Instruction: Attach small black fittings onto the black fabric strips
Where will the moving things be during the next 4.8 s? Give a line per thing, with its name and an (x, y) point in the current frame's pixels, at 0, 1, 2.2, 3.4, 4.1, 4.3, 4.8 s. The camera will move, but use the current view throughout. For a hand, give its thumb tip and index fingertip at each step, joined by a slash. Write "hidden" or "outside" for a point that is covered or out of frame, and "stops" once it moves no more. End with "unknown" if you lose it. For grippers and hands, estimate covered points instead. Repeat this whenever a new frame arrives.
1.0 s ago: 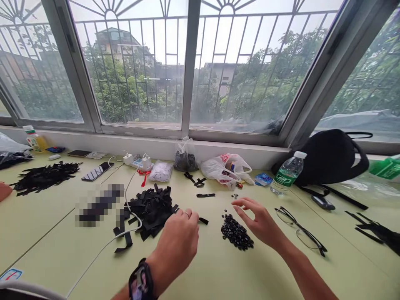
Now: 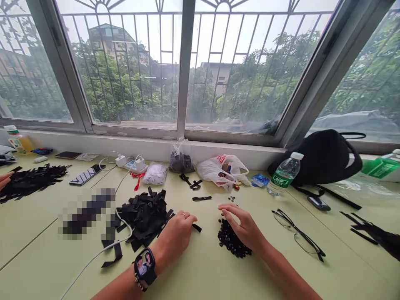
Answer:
black fabric strip: (195, 227) (188, 213) (188, 224) (191, 213) (196, 220) (191, 221) (191, 222)
left hand: (189, 225)/(200, 224) (197, 216)/(186, 222) (196, 216)/(194, 214) (193, 216)/(192, 211) (196, 221)/(198, 218) (202, 225)/(200, 217) (201, 222)/(201, 222)
right hand: (224, 212)/(218, 212) (224, 230)/(224, 235) (220, 231)/(221, 237) (205, 227)/(202, 228) (205, 222)/(204, 226) (205, 222)/(205, 226) (202, 222)/(200, 222)

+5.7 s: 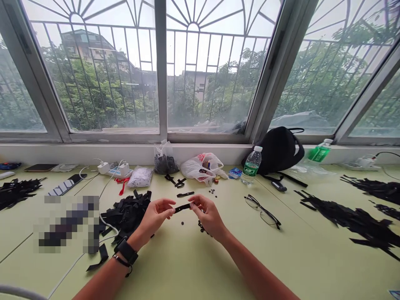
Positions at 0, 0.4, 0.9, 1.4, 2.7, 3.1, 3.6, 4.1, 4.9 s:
black fabric strip: (182, 208) (186, 210) (178, 220) (181, 211) (176, 222) (179, 225) (180, 222) (176, 223) (181, 221)
left hand: (177, 209)/(177, 205) (185, 215)/(187, 215) (181, 210)/(180, 212) (179, 212)/(179, 211) (179, 223)/(180, 224) (182, 216)/(183, 220) (179, 220)/(182, 219) (180, 222)/(183, 223) (182, 219)/(182, 223)
right hand: (191, 204)/(188, 204) (186, 211)/(184, 208) (179, 222)/(180, 207) (185, 211)/(187, 214) (187, 220)/(185, 222) (186, 215)/(183, 213) (187, 220)/(181, 215) (187, 220)/(183, 218) (187, 220)/(186, 222)

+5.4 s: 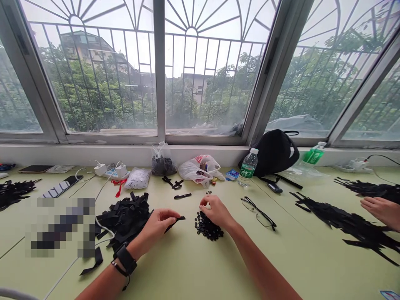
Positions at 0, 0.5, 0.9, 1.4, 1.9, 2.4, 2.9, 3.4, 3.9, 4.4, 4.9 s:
black fabric strip: (176, 221) (175, 221) (169, 227) (172, 226) (172, 227) (172, 228) (172, 235) (177, 230) (179, 192) stops
left hand: (178, 219)/(182, 219) (180, 220)/(181, 216) (180, 218)/(180, 216) (180, 219)/(178, 217) (182, 220)/(180, 218) (182, 219)/(179, 219) (183, 226)/(179, 224) (179, 217)/(177, 219) (171, 220)/(176, 221) (148, 212)/(159, 209) (142, 205)/(147, 206)
right hand: (203, 207)/(202, 208) (201, 202)/(201, 204) (179, 217)/(180, 215) (179, 216)/(182, 217) (180, 218)/(183, 219) (180, 216)/(183, 215) (180, 226)/(180, 227) (184, 226)/(184, 227) (189, 212)/(185, 206) (183, 200)/(180, 196) (200, 203)/(197, 203)

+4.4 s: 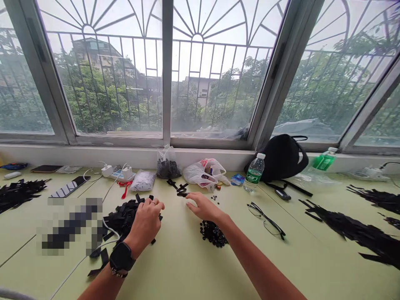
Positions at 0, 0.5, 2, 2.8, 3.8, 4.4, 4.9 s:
black fabric strip: hidden (150, 199) (180, 216) (187, 225) (186, 227) (185, 229) (181, 235)
left hand: (152, 215)/(163, 213) (147, 207)/(151, 209) (182, 218)/(178, 214) (183, 224)/(179, 231) (180, 228)/(177, 234) (178, 229)/(178, 230) (187, 224)/(187, 228)
right hand: (187, 204)/(184, 200) (205, 207)/(202, 208) (183, 222)/(187, 228) (195, 222)/(198, 226) (196, 226)/(198, 228) (191, 230)/(190, 229) (185, 226)/(186, 227)

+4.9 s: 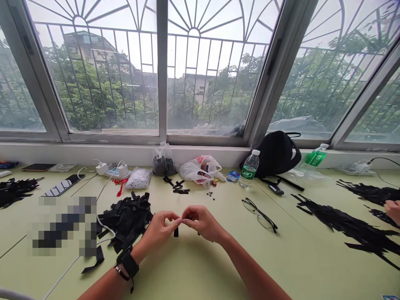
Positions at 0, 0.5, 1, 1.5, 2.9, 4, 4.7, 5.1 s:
black fabric strip: (176, 231) (175, 227) (182, 219) (177, 229) (176, 227) (178, 232) (183, 230) (184, 231)
left hand: (183, 219)/(182, 224) (182, 217)/(182, 226) (186, 222)/(186, 221) (184, 220)/(183, 218) (183, 219)/(182, 217) (184, 223)/(184, 219) (185, 224)/(184, 217) (184, 223)/(183, 215)
right hand: (181, 221)/(182, 222) (185, 221)/(183, 219) (184, 222)/(185, 218) (197, 216)/(196, 218) (190, 217)/(191, 218) (182, 220)/(184, 222) stops

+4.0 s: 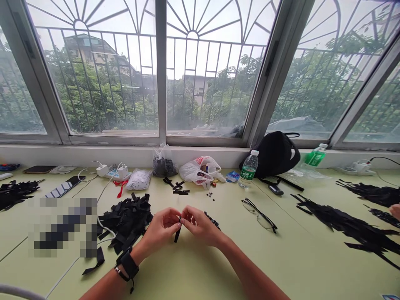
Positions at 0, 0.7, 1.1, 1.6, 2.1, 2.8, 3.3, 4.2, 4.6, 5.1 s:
black fabric strip: (177, 232) (183, 231) (184, 232) (184, 232) (185, 233) (187, 233) (191, 230) (183, 229) (179, 227) (177, 219)
left hand: (184, 224)/(183, 220) (185, 225)/(183, 218) (184, 224)/(183, 216) (184, 223)/(183, 216) (182, 223)/(182, 216) (181, 222)/(178, 218) (185, 225)/(181, 223) (184, 222)/(184, 227) (185, 222)/(182, 223) (179, 216)/(180, 213)
right hand: (182, 221)/(184, 223) (180, 223)/(184, 221) (181, 222)/(184, 220) (182, 222)/(183, 221) (181, 223)/(183, 220) (181, 220)/(180, 221) (183, 219)/(183, 218) (182, 216)/(181, 211) (182, 217)/(182, 216) (186, 209)/(183, 211)

